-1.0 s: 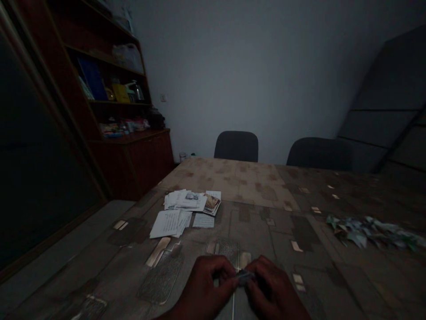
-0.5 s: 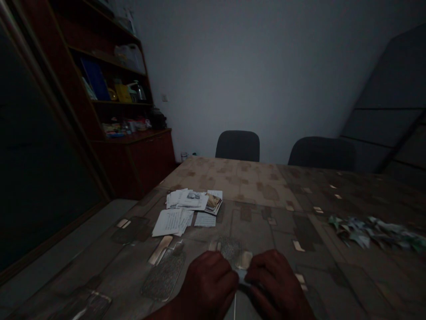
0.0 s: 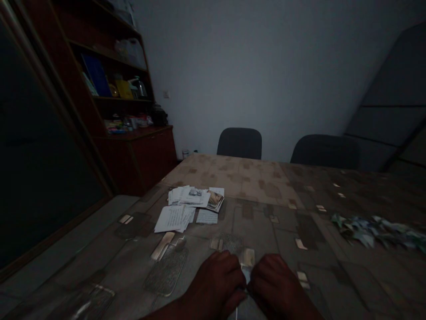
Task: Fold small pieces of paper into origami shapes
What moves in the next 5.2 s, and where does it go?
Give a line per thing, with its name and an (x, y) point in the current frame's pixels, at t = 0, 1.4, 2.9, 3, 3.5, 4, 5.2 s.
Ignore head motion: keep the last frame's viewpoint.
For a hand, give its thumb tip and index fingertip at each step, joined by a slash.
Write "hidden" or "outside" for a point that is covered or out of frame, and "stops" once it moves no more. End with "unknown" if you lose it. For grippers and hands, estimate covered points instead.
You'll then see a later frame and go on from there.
left hand: (242, 291)/(240, 292) (237, 280)/(238, 282) unknown
right hand: (251, 284)/(254, 295) (256, 276)/(252, 281) (256, 277)/(253, 280) (256, 278)/(252, 279) (255, 277)/(253, 281) (245, 280)/(250, 286) (252, 272)/(250, 280)

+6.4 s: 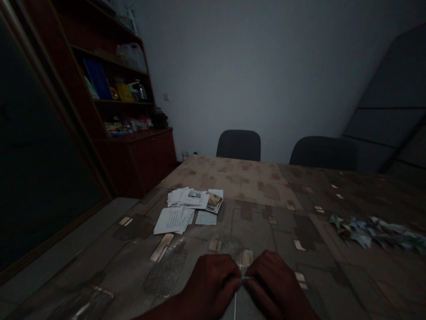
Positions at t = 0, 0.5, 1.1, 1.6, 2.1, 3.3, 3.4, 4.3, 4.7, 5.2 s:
small folded pale blue paper: (244, 278) (243, 280) (245, 284) (244, 283) (244, 276) (249, 281) (251, 283) (248, 280) stops
left hand: (238, 279)/(238, 289) (238, 280)/(236, 291) (241, 283)/(241, 291) (237, 284)/(233, 291) (237, 275)/(235, 284) (248, 293)/(248, 295) (249, 295)/(249, 299) (249, 289)/(241, 291) (247, 290)/(242, 291) (244, 287)/(244, 287)
right hand: (249, 279)/(250, 286) (249, 282)/(248, 288) (248, 286)/(251, 292) (249, 281)/(253, 290) (252, 276)/(253, 284) (254, 268)/(250, 263) (253, 270)/(249, 265) (256, 293)/(255, 296) (262, 292)/(257, 294) (256, 293)/(254, 293)

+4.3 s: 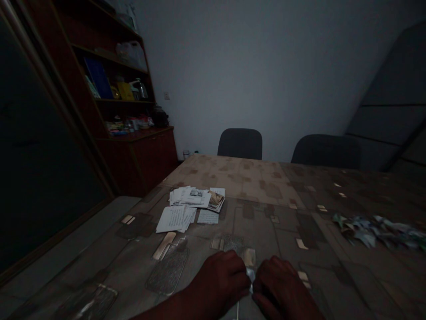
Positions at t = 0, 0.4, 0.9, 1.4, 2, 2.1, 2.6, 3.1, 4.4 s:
left hand: (252, 287)/(244, 289) (250, 288)/(245, 289) (247, 285)/(247, 285) (242, 278)/(245, 278) (241, 274)/(242, 276) (240, 277)/(242, 281) (247, 296)/(250, 289) (247, 294)/(248, 292) (249, 301)/(255, 291)
right hand: (259, 291)/(257, 294) (264, 291)/(259, 292) (259, 291)/(257, 291) (260, 283)/(259, 290) (261, 284)/(259, 290) (261, 284)/(259, 290) (260, 284)/(257, 287) (259, 278)/(260, 290) (266, 291)/(259, 288)

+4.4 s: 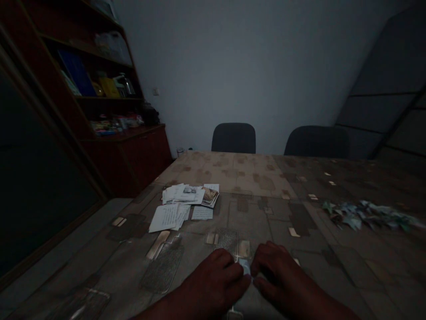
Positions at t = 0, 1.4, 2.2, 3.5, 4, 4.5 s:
left hand: (245, 291)/(250, 280) (242, 295)/(251, 282) (244, 294)/(251, 282) (237, 275)/(242, 269) (238, 277)/(241, 273) (237, 281)/(240, 272)

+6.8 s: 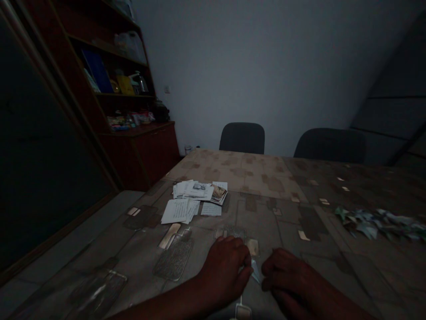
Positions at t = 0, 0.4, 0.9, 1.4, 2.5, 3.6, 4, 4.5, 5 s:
small folded pale blue paper: (255, 270) (256, 271) (255, 269) (255, 270) (252, 269) (247, 259) (255, 243) (253, 249) (252, 255)
left hand: (248, 271)/(249, 268) (247, 271)/(248, 269) (247, 272)/(249, 268) (242, 278)/(243, 285) (243, 282)/(249, 274) (231, 263)/(244, 257) (258, 250)/(252, 249) (251, 253)/(250, 258) (250, 255)/(247, 260)
right hand: (282, 290)/(264, 295) (280, 293)/(256, 294) (282, 289)/(256, 291) (280, 287)/(256, 288) (280, 287)/(256, 287) (258, 270)/(257, 267) (257, 239)/(263, 247) (254, 247)/(260, 252) (253, 252)/(261, 258)

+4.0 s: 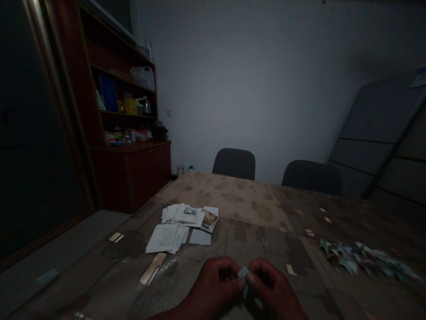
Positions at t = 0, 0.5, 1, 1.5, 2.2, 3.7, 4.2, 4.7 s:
small folded pale blue paper: (243, 278) (241, 285) (240, 294) (242, 290) (241, 293) (242, 285) (242, 287) (239, 294)
left hand: (246, 286)/(240, 286) (240, 291)/(238, 297) (238, 293)/(235, 300) (240, 302)/(240, 296) (240, 296)/(237, 303) (238, 292)/(236, 292) (238, 289)/(237, 291) (238, 292)/(239, 297)
right hand: (246, 273)/(251, 283) (242, 283)/(249, 290) (241, 289)/(249, 298) (243, 284)/(249, 295) (244, 291)/(245, 297) (243, 289)/(242, 290) (243, 289)/(247, 295) (245, 294)/(242, 298)

